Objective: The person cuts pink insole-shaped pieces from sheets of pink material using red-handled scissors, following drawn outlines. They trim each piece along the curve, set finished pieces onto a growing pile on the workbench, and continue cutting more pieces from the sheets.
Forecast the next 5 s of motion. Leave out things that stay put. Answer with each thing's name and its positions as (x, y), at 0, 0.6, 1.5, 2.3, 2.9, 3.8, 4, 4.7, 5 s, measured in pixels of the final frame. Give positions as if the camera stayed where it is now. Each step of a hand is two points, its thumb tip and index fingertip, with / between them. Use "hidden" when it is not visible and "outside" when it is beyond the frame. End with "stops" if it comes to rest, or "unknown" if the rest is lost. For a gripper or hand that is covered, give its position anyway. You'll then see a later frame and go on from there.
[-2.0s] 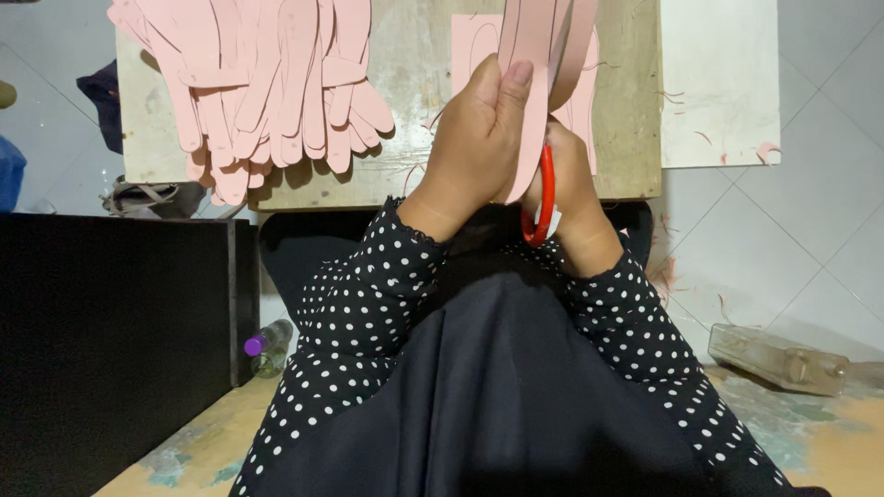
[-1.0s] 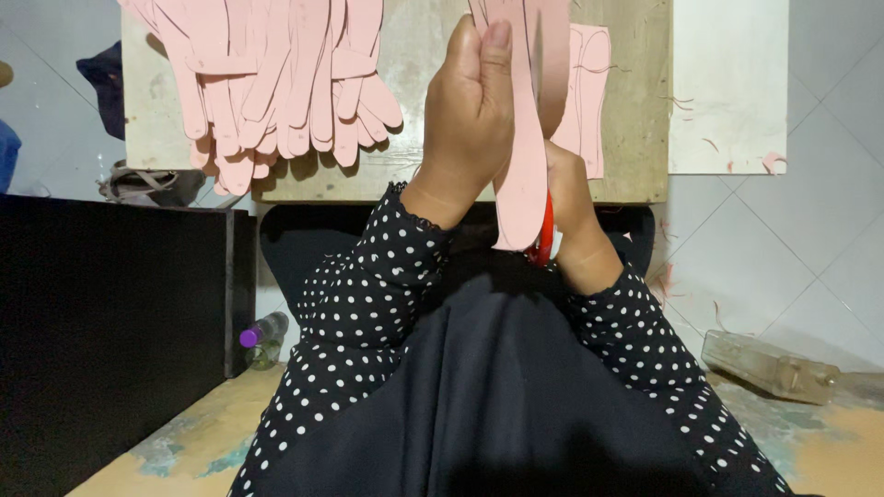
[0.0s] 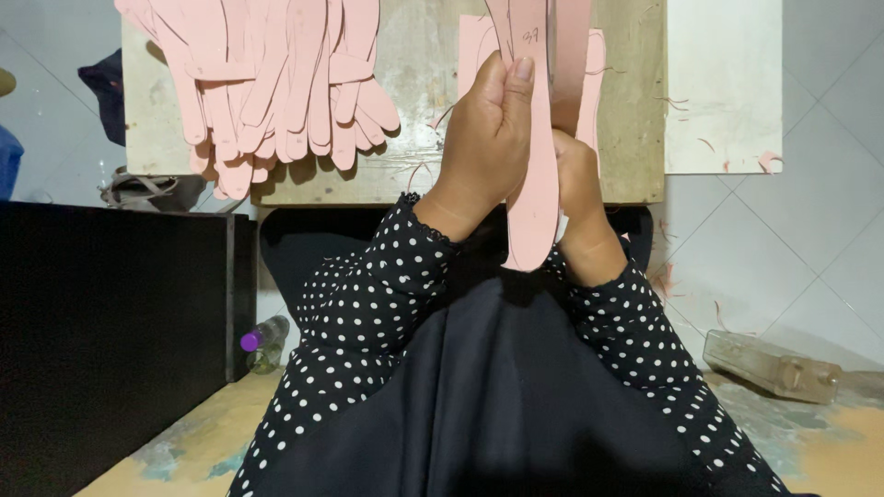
red-handled scissors: (555, 124) (562, 145) (555, 143) (580, 125) (676, 95) (573, 116) (529, 141) stops
pink insole-shaped piece: (536, 124) (540, 134) (522, 164) (490, 179) (518, 52) (482, 28) stops
pink offcut strip: (572, 62) (586, 61) (583, 83) (563, 62) hidden hidden (571, 88) stops
left hand: (523, 67)/(532, 75) (536, 77)/(536, 99) (535, 71)/(523, 97) (526, 122)/(547, 104) (527, 88)/(542, 96) (483, 60)/(479, 48) (480, 55)/(471, 56) (509, 72)/(496, 65) (500, 69)/(492, 62)
right hand: (518, 155)/(517, 157) (529, 145)/(524, 154) (521, 146)/(519, 149) (561, 137)/(557, 165) (622, 84)/(617, 88) (529, 130)/(524, 122) (492, 165)/(491, 151) (507, 147)/(495, 147) (506, 150)/(501, 160)

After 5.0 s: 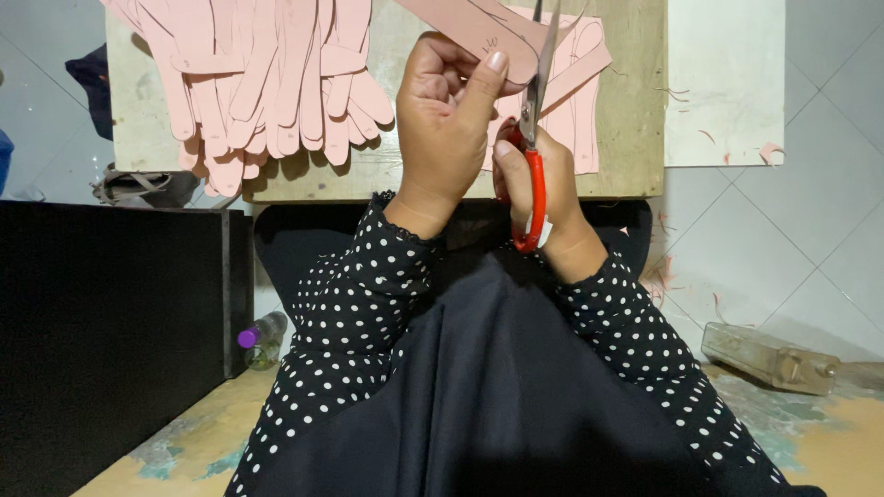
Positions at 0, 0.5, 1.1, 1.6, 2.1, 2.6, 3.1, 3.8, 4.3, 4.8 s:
red-handled scissors: (530, 138) (521, 140) (526, 142) (515, 145) (522, 145) (524, 144) (518, 141) (522, 155) (524, 161) (532, 155)
pink insole-shaped piece: (472, 19) (471, 19) (494, 23) (474, 13) (494, 27) (500, 30) (488, 31) (485, 42) (479, 50) (485, 52)
left hand: (496, 60)/(487, 53) (484, 56)/(483, 42) (499, 65)/(494, 27) (475, 48)/outside (497, 64)/(478, 5) (497, 71)/(489, 7) (493, 69)/(486, 22) (493, 65)/(490, 68) (474, 47)/(464, 81) (483, 47)/(485, 70)
right hand: (503, 144)/(497, 153) (495, 150)/(497, 169) (500, 157)/(498, 168) (493, 163)/(493, 175) (497, 165)/(492, 172) (498, 158)/(490, 161) (501, 159)/(503, 176) (500, 169)/(501, 187) (493, 173)/(493, 186) (497, 163)/(498, 181)

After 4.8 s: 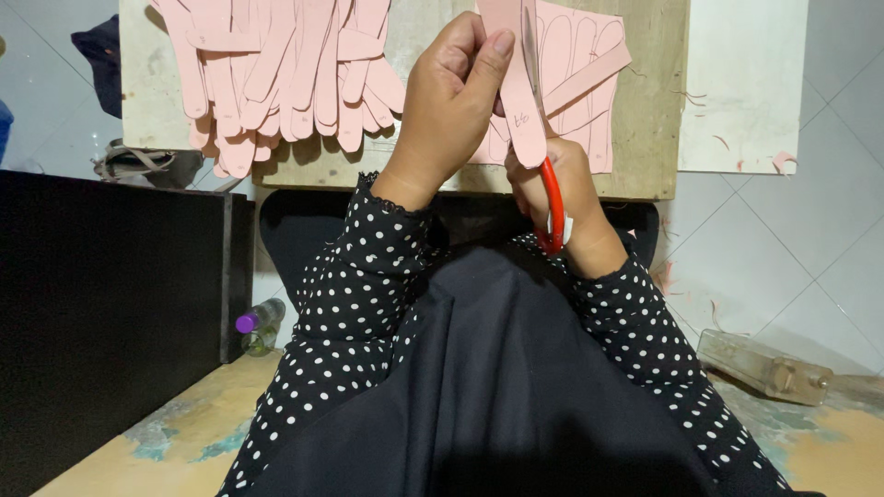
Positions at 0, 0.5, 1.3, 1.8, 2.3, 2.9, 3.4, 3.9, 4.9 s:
red-handled scissors: (546, 152) (518, 146) (551, 156) (553, 143) (551, 143) (554, 140) (557, 142) (560, 130) (531, 149)
pink insole-shaped piece: (508, 44) (491, 54) (525, 59) (518, 74) (530, 85) (535, 88) (535, 94) (538, 119) (498, 146)
left hand: (506, 38)/(506, 63) (490, 45)/(477, 66) (521, 65)/(510, 99) (511, 58)/(526, 61) (520, 66)/(534, 73) (529, 76)/(533, 95) (533, 86)/(534, 107) (536, 107)/(541, 122) (493, 59)/(510, 56)
right hand: (511, 158)/(510, 177) (501, 167)/(491, 192) (513, 152)/(501, 139) (508, 164)/(501, 133) (513, 152)/(502, 132) (520, 136)/(516, 156) (529, 131)/(519, 152) (532, 121)/(524, 146) (501, 168)/(494, 157)

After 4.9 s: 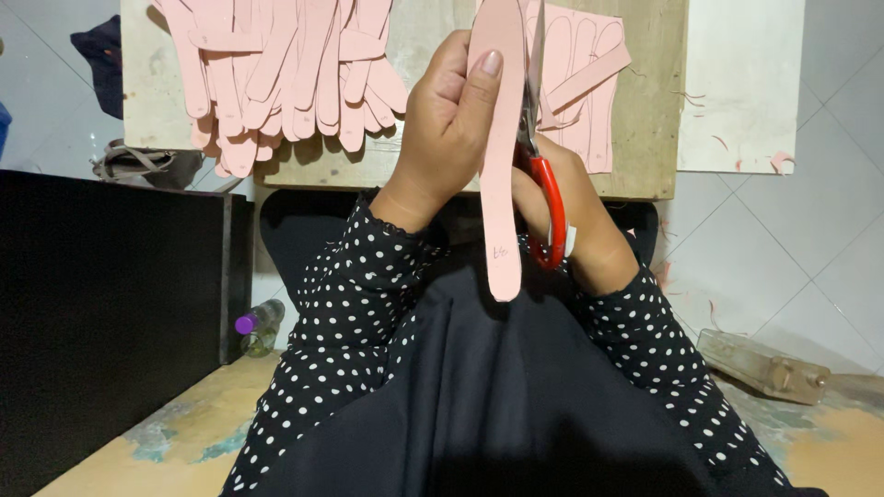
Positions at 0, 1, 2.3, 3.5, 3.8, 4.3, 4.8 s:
red-handled scissors: (532, 149) (544, 144) (542, 142) (598, 119) (588, 111) (651, 140) (655, 135)
pink insole-shaped piece: (500, 145) (516, 165) (452, 182) (300, 52) stops
pink offcut strip: (586, 80) (586, 80) (586, 80) (586, 80) (586, 80) (606, 50) (846, 146)
left hand: (495, 59)/(511, 56) (515, 79)/(533, 79) (495, 118)/(504, 126) (500, 154)/(462, 90) (523, 222)/(513, 164) (571, 104)/(586, 41) (690, 221)/(759, 178)
right hand: (502, 168)/(495, 156) (521, 155)/(503, 151) (529, 165)/(535, 188) (573, 105)/(567, 124) (559, 95)/(559, 113) (628, 125)/(623, 141) (622, 117)/(617, 132)

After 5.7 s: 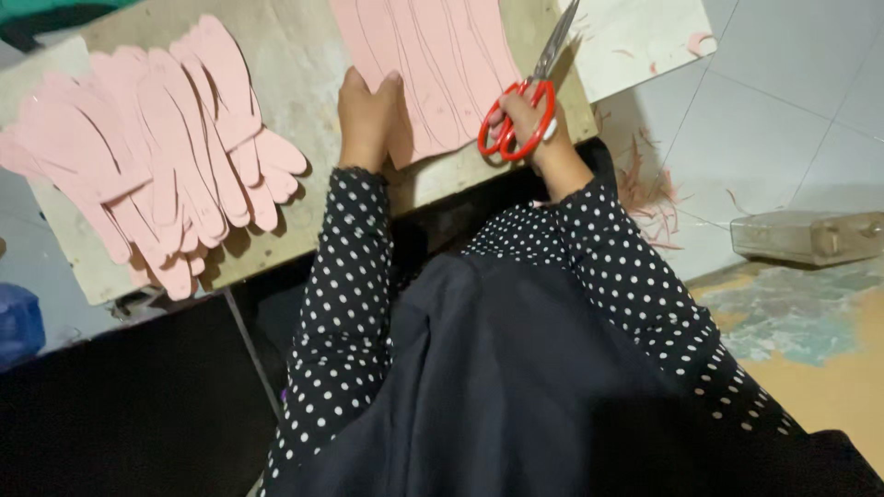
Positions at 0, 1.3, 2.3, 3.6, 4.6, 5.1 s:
red-handled scissors: (532, 91) (567, 76) (530, 105) (488, 52) (484, 42) (545, 51)
pink sheet with drawn outlines: (428, 66) (405, 86) (430, 113) (402, 84) (387, 86) (335, 107)
left hand: (402, 49)/(380, 40) (379, 89)/(348, 61) (427, 179)/(395, 133) (403, 123)/(362, 71) (374, 89)/(329, 41) (268, 93)/(240, 66)
right hand: (495, 77)/(490, 92) (533, 78)/(530, 97) (504, 115)/(509, 89) (449, 68)/(473, 55) (439, 43)/(461, 41) (500, 69)/(508, 65)

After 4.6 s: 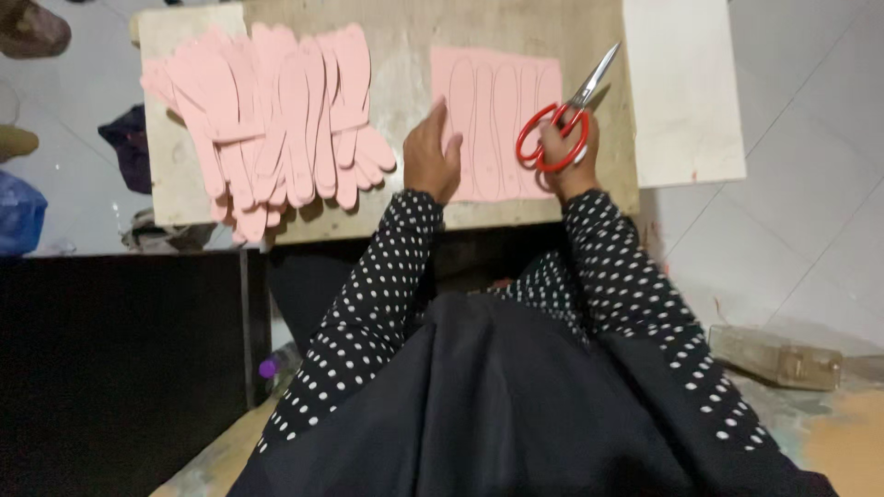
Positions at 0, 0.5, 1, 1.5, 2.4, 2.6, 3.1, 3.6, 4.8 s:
red-handled scissors: (569, 113) (615, 135) (648, 114) (693, 133) (636, 142) (659, 158) (758, 126) (633, 147) (535, 212)
pink sheet with drawn outlines: (497, 124) (459, 123) (486, 120) (508, 100) (463, 159) (489, 177) (575, 92) (550, 79) (561, 86)
left hand: (467, 120)/(446, 73) (386, 97)/(367, 69) (371, 109)/(361, 68) (417, 138)/(408, 99) (350, 105)/(359, 97) (386, 82)/(376, 88) (364, 88)/(471, 68) (458, 99)/(463, 88) (482, 122)/(479, 110)
right hand: (534, 103)/(550, 107) (575, 137)/(580, 136) (597, 127)/(602, 127) (621, 130)/(638, 129) (662, 166)/(586, 151) (633, 161)/(584, 124) (699, 105)/(733, 63) (561, 157)/(572, 159) (507, 223)/(514, 224)

